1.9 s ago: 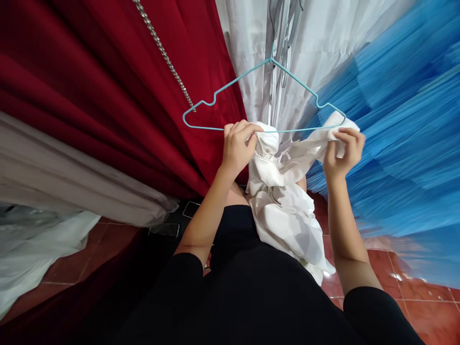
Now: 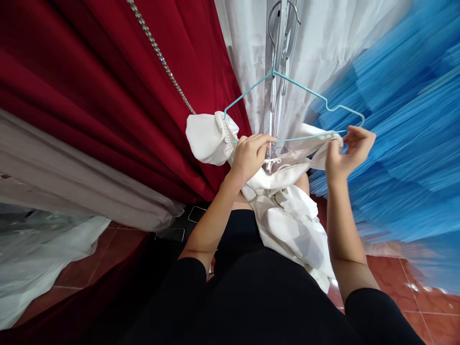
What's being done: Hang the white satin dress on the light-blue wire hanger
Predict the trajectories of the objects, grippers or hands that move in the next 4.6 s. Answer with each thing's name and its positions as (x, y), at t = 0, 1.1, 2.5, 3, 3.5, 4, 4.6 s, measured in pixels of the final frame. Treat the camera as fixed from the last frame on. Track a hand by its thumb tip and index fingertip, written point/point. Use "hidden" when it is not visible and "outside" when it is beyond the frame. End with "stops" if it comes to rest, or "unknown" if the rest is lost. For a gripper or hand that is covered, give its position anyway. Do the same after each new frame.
left hand: (262, 144)/(276, 144) (241, 138)/(243, 129) (244, 166)/(245, 167) (259, 148)/(267, 144) (251, 147)/(258, 145) (256, 149)/(264, 147) (236, 158)/(232, 153)
right hand: (333, 136)/(343, 130) (278, 146)/(273, 141) (277, 150)/(267, 139) (289, 143)/(284, 132) (333, 110)/(328, 106) (314, 132)/(309, 123) (287, 140)/(280, 140)

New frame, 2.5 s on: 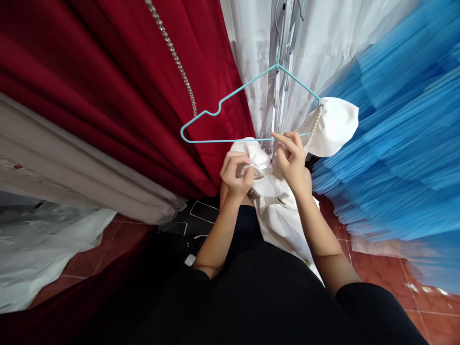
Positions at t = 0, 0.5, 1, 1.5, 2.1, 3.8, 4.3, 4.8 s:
light-blue wire hanger: (273, 103) (277, 101) (270, 103) (278, 102) (283, 103) (275, 103) stops
left hand: (246, 161)/(247, 163) (261, 144)/(269, 140) (253, 143)/(260, 141) (258, 145)/(266, 143) (238, 153)/(234, 148) (265, 142)/(277, 141) (263, 141)/(274, 140) (203, 107)/(205, 100)
right hand: (279, 146)/(269, 135) (291, 140)/(286, 128) (336, 107)/(331, 103) (316, 128)/(311, 120) (289, 137)/(282, 136) (343, 95)/(340, 91) (271, 145)/(267, 131) (277, 148)/(267, 137)

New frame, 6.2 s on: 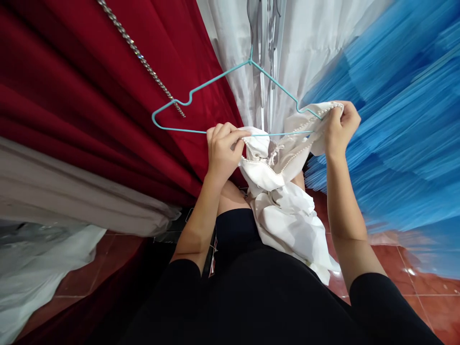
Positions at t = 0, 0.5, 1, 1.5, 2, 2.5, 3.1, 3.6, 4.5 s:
white satin dress: (282, 198) (281, 199) (272, 198) (271, 196) (270, 198) (274, 198) (276, 195) (274, 195) (272, 194)
light-blue wire hanger: (248, 99) (264, 99) (272, 101) (270, 101) (269, 101) (268, 101) (261, 101) (265, 100) (268, 99)
left hand: (240, 138)/(248, 137) (253, 140)/(263, 137) (191, 144)/(179, 138) (183, 120)/(181, 117) (193, 102)/(190, 111) (255, 131)/(254, 114) (263, 140)/(266, 146) (269, 138)/(271, 144) (209, 120)/(206, 104)
right hand: (335, 104)/(325, 108) (287, 148)/(282, 135) (289, 136)/(286, 139) (288, 136)/(286, 139) (287, 135)/(285, 139) (288, 134)/(285, 141) (359, 112)/(376, 114) (291, 113)/(304, 108) (272, 138)/(274, 140)

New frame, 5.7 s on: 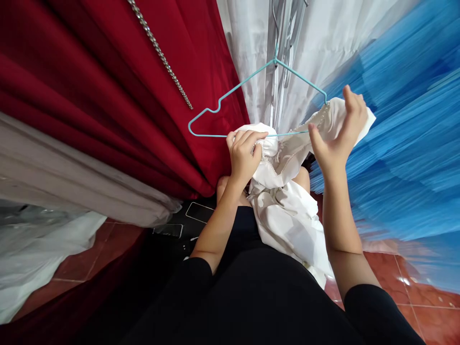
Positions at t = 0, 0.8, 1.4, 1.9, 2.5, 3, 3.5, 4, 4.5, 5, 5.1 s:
light-blue wire hanger: (275, 99) (276, 101) (285, 102) (282, 104) (284, 103) (276, 101) (273, 101) (273, 103) (278, 103) stops
left hand: (255, 143)/(267, 139) (257, 141)/(270, 137) (217, 155)/(211, 147) (220, 117)/(215, 117) (249, 115)/(253, 103) (262, 139)/(277, 137) (259, 142)/(275, 139) (261, 142)/(275, 140) (266, 145)/(274, 138) (183, 115)/(187, 105) (178, 128)/(182, 122)
right hand: (307, 124)/(324, 102) (290, 153)/(288, 140) (286, 142)/(284, 140) (289, 142)/(287, 141) (288, 144)/(284, 141) (322, 141)/(330, 128) (365, 107)/(374, 106) (327, 92)/(335, 95) (279, 140)/(278, 138) (279, 135)/(280, 142) (278, 135)/(280, 141)

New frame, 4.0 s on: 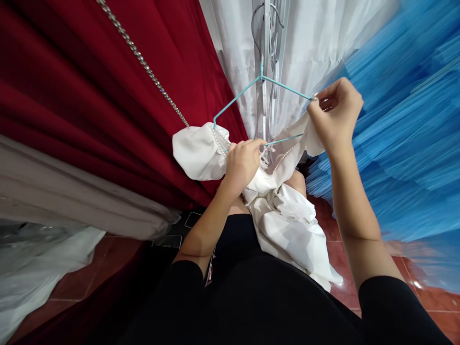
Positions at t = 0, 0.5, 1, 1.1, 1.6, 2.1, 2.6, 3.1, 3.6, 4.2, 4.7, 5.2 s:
white satin dress: (279, 205) (275, 205) (270, 201) (271, 201) (274, 208) (281, 208) (280, 207) (273, 208) (266, 206) (273, 206) (276, 202) (275, 203)
light-blue wire hanger: (263, 112) (267, 113) (269, 111) (267, 111) (266, 111) (254, 111) (265, 111) (269, 111) (271, 110) (270, 110) (264, 110) (264, 111)
left hand: (254, 149)/(268, 147) (257, 153)/(265, 145) (177, 127)/(181, 118) (172, 140)/(176, 134) (257, 151)/(266, 147) (248, 147)/(256, 145) (256, 148)/(266, 146) (226, 169)/(227, 165) (206, 117)/(179, 101) (259, 146)/(271, 149) (253, 148)/(267, 150) (254, 148)/(268, 149)
right hand: (312, 100)/(320, 103) (270, 147)/(271, 145) (270, 142)/(273, 148) (269, 142)/(273, 148) (269, 143)/(268, 143) (317, 113)/(315, 110) (306, 152)/(307, 147) (285, 145)/(281, 147) (285, 145)/(282, 147) (302, 153)/(298, 144) (349, 110)/(356, 115) (334, 117)/(339, 119)

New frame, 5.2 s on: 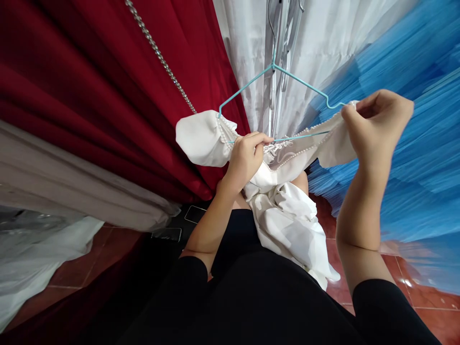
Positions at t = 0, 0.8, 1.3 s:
left hand: (261, 143)/(276, 145) (235, 133)/(233, 118) (191, 137)/(189, 132)
right hand: (346, 114)/(352, 116) (273, 142)/(271, 143) (273, 140)/(274, 143)

